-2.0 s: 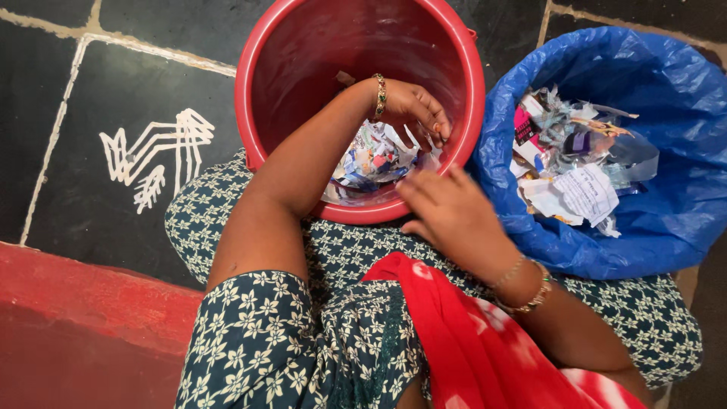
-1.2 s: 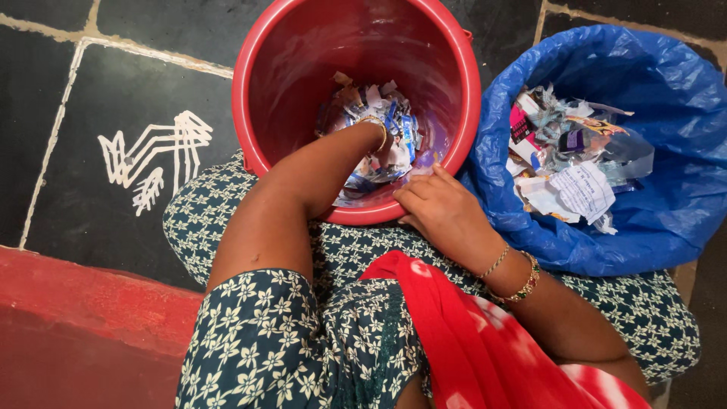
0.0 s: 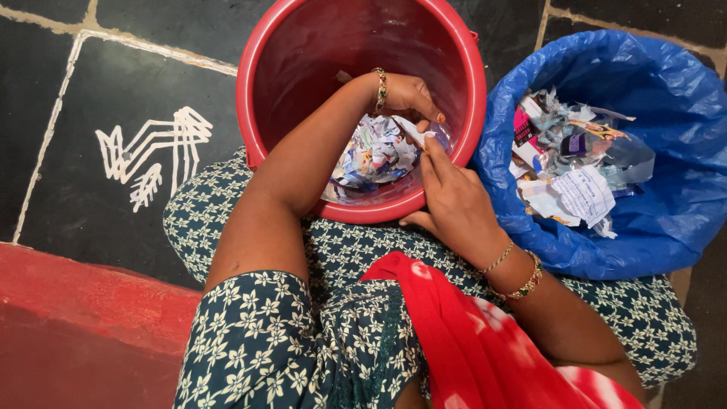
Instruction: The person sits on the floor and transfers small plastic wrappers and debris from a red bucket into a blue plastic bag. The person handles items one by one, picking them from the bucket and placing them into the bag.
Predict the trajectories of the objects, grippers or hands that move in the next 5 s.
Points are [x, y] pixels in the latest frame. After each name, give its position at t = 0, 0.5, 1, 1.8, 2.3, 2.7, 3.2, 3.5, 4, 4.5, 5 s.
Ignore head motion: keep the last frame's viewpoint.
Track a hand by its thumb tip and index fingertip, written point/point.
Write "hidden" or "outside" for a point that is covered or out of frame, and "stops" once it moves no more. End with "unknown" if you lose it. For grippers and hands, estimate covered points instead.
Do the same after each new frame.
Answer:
white paper scrap: [410, 130] [416, 139] [410, 143] [553, 101] stops
left hand: [439, 118]/[426, 129] [438, 119]/[424, 131] [428, 146]/[423, 145] [441, 150]/[422, 147] [394, 169]/[403, 127] [386, 177]/[393, 146] [382, 175]/[390, 151] [380, 177]/[389, 156] [375, 174]/[385, 160] [371, 170]/[383, 161] [410, 132]/[430, 121]
right hand: [403, 225]/[424, 153] [405, 228]/[424, 157] [406, 230]/[420, 159] [401, 232]/[403, 188] [401, 224]/[396, 197] [401, 225]/[394, 199] [402, 225]/[395, 199] [400, 228]/[395, 201] [400, 228]/[395, 201] [401, 228]/[396, 201] [406, 191]/[430, 158]

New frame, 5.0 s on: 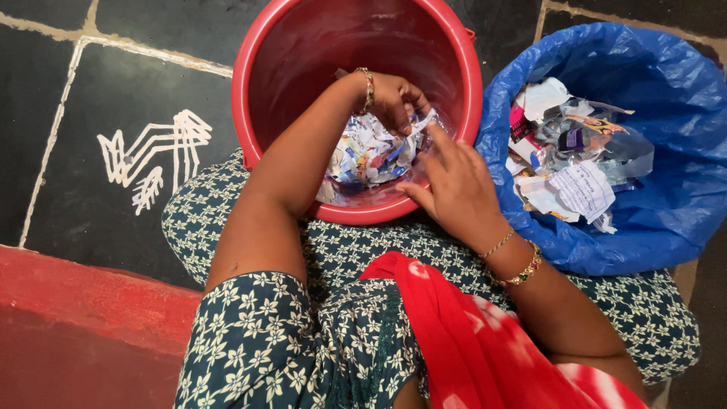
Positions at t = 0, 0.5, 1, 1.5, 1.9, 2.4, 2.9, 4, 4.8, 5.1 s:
clear wrapper with blue edge: [407, 148] [402, 163] [407, 167] [411, 169] [416, 174] [416, 170] [423, 161] [570, 117] stops
left hand: [404, 132]/[424, 120] [415, 148]/[427, 150] [420, 151]/[430, 152] [421, 159]/[431, 161] [424, 159]/[432, 160] [424, 155]/[439, 158] [429, 149]/[436, 154] [431, 151]/[431, 156] [375, 153]/[377, 140] [368, 158]/[370, 148]
right hand: [400, 190]/[423, 158] [400, 193]/[427, 155] [402, 196]/[430, 143] [436, 187]/[464, 143] [403, 214]/[426, 164] [406, 216]/[418, 179] [408, 215]/[423, 160] [653, 118]/[695, 88] [391, 229]/[387, 201] [392, 229]/[387, 199]

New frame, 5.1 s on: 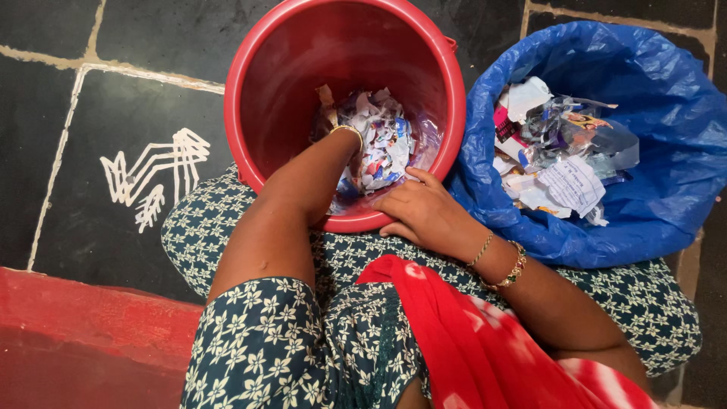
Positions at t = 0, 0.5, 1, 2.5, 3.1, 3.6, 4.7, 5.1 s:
long clear printed wrapper: hidden hidden [366, 188] [439, 123] [467, 116] [607, 121] [542, 171] [542, 171]
small orange and white wrapper: hidden hidden hidden [401, 124] [401, 120] [409, 129] [407, 131] [437, 118]
left hand: [362, 166]/[364, 155] [362, 175]/[364, 169] [370, 169]/[373, 165] [404, 131]/[407, 117] [398, 126]/[402, 118] [400, 131]/[405, 125] [406, 137]/[404, 130] [408, 137]/[406, 130]
right hand: [383, 236]/[376, 206] [383, 235]/[378, 207] [384, 226]/[375, 204] [466, 155]/[467, 127] [514, 136]/[521, 115] [666, 131]/[670, 115] [431, 176]/[418, 141] [459, 159]/[450, 120]

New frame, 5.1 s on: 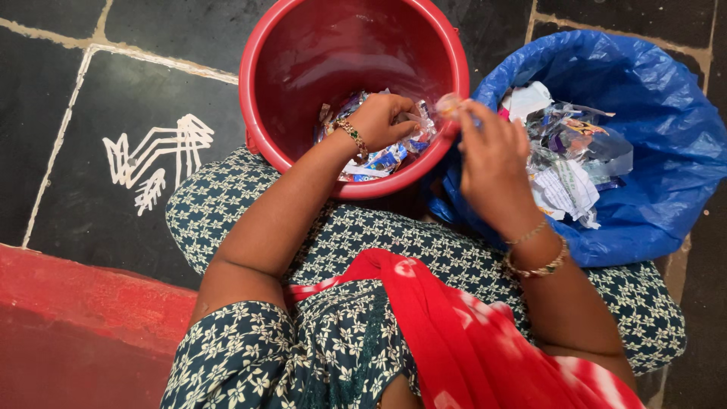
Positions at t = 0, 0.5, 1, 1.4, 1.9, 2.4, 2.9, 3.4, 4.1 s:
small orange and white wrapper: [449, 107] [512, 111] [527, 89] stops
silver foil wrapper: hidden [422, 116] [426, 114] [428, 113] [432, 113] [441, 107] [461, 96] [582, 111] [539, 148]
right hand: [467, 150]/[461, 110] [495, 144]/[488, 118] [457, 154]/[441, 128] [451, 157]/[444, 126] [451, 157]/[446, 127] [458, 152]/[457, 120] [488, 138]/[492, 100] [628, 132]/[622, 129] [450, 167]/[438, 136]

